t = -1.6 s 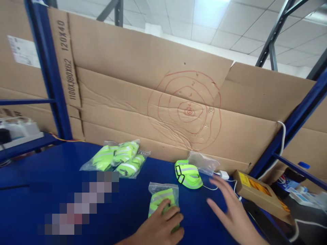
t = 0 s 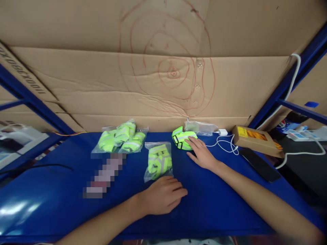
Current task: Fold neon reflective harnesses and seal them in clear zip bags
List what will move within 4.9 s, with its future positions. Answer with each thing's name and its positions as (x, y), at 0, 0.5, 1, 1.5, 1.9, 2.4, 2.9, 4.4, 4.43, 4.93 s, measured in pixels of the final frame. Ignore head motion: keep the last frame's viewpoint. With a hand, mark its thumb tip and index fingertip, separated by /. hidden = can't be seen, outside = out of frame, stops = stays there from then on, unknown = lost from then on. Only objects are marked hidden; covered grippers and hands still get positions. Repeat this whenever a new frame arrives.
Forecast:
neon harness in clear zip bag: (158, 161) (158, 161) (158, 161) (158, 161) (158, 161) (158, 161) (158, 161) (150, 152) (150, 153) (151, 156)
neon reflective harness with black buckle: (184, 139) (184, 139) (184, 139) (184, 139) (184, 139) (184, 139) (183, 141) (185, 151) (186, 153) (188, 178)
left hand: (181, 196)/(186, 195) (182, 194)/(187, 194) (182, 195)/(186, 194) (181, 193)/(184, 192) (181, 193)/(184, 192) (180, 193)/(183, 193) (183, 192)/(187, 191) (173, 165)/(172, 153) (174, 166)/(170, 150) (179, 173)/(181, 164)
right hand: (189, 153)/(185, 141) (189, 153)/(185, 141) (189, 153)/(187, 139) (189, 152)/(189, 138) (189, 152)/(189, 138) (189, 152)/(189, 138) (184, 153)/(188, 132) (186, 150)/(186, 146) (186, 151)/(187, 148) (184, 156)/(184, 171)

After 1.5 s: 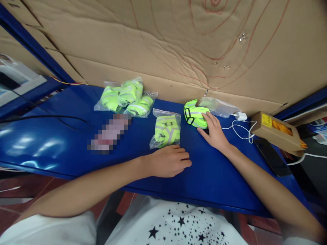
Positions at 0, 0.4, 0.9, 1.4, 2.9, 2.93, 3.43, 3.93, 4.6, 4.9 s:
neon harness in clear zip bag: (167, 130) (167, 130) (167, 130) (167, 130) (159, 120) (158, 120) (161, 124) stops
neon reflective harness with black buckle: (196, 114) (196, 114) (196, 114) (197, 116) (197, 126) (198, 129) (199, 155) (187, 154) (200, 136) (195, 137)
left hand: (185, 165)/(188, 165) (185, 165)/(187, 165) (184, 165)/(187, 166) (188, 165)/(192, 165) (181, 138)/(182, 126) (182, 139)/(181, 122) (190, 147)/(191, 139) (171, 114)/(161, 110) (194, 168)/(197, 152) (146, 131)/(145, 115)
right hand: (199, 128)/(202, 114) (199, 128)/(202, 114) (199, 129)/(202, 114) (193, 128)/(204, 106) (198, 126)/(198, 122) (198, 127)/(198, 124) (197, 131)/(192, 146) (198, 185)/(182, 171) unknown

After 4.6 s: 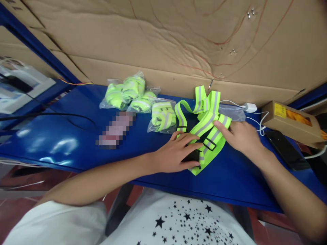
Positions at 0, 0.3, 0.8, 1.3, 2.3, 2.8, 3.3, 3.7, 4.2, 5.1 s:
neon reflective harness with black buckle: (205, 129) (200, 131) (204, 131) (204, 130) (209, 111) (204, 126) (198, 145) (180, 160) (181, 161) (186, 152)
left hand: (200, 162)/(203, 145) (150, 125)/(147, 110) (151, 133)/(152, 116) (185, 156)/(192, 147) (95, 56)/(98, 60) unknown

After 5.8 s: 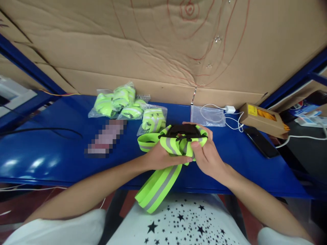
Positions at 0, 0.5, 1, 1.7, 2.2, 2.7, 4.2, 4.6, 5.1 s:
neon reflective harness with black buckle: (173, 151) (173, 153) (171, 157) (184, 157) (180, 157) (193, 152) (190, 158) (186, 163) (190, 157)
left hand: (191, 159)/(193, 145) (187, 163)/(194, 155) (193, 160)/(196, 155) (196, 179)/(202, 176) (194, 175)/(202, 174) (198, 177)/(204, 176) (194, 180)/(206, 187) (189, 184)/(204, 185) (196, 179)/(206, 174)
right hand: (193, 140)/(182, 134) (187, 143)/(189, 125) (179, 162)/(178, 137) (187, 137)/(189, 138) (179, 164)/(179, 139) (196, 139)/(199, 145) (190, 135)/(187, 135) (179, 171)/(177, 139) (184, 148)/(189, 134)

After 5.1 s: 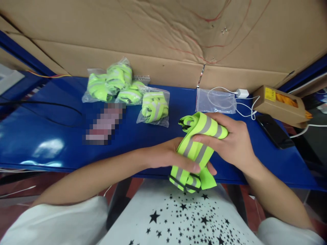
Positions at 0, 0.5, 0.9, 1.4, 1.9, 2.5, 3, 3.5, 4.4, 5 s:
neon reflective harness with black buckle: (197, 148) (199, 140) (192, 149) (192, 146) (195, 139) (202, 138) (201, 133) (196, 162) (184, 127) (174, 114)
left hand: (205, 174)/(214, 167) (197, 170)/(197, 164) (197, 175)/(194, 171) (197, 165)/(203, 151) (204, 173)/(205, 164) (201, 163)/(198, 168) (198, 153)/(188, 153) (192, 179)/(201, 153) (191, 135)/(183, 109) (184, 111)/(174, 104)
right hand: (190, 138)/(196, 122) (204, 120)/(198, 127) (195, 136)/(189, 127) (187, 141)/(191, 114) (186, 136)/(198, 107) (206, 118)/(201, 128) (209, 110)/(194, 121) (185, 133)/(180, 144) (182, 140)/(185, 125) (200, 116)/(202, 114)

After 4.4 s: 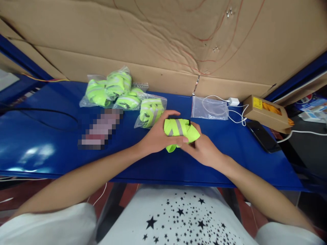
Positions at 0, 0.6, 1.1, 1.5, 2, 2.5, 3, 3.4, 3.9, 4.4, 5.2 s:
neon reflective harness with black buckle: (180, 133) (171, 120) (175, 126) (180, 131) (180, 134) (178, 129) (181, 134) (179, 132) (178, 130) (177, 129) (174, 123)
empty clear zip bag: (209, 108) (209, 112) (199, 113) (193, 105) (197, 106) (194, 114) (196, 109) (197, 108) (194, 110) (194, 112) (194, 100)
left hand: (187, 140)/(180, 116) (180, 117)/(171, 111) (183, 124)/(173, 117) (186, 134)/(180, 121) (190, 140)/(183, 122) (186, 130)/(177, 117) (189, 139)/(180, 121) (188, 132)/(178, 120) (187, 129)/(178, 118) (186, 129)/(174, 118) (181, 119)/(169, 112)
right hand: (178, 145)/(181, 130) (196, 122)/(197, 120) (192, 124)/(191, 127) (193, 129)/(192, 131) (194, 134)/(191, 132) (194, 126)/(193, 124) (196, 125)/(195, 125) (196, 125)/(194, 123) (196, 127)/(193, 124) (193, 133)/(189, 129) (192, 129)/(190, 128)

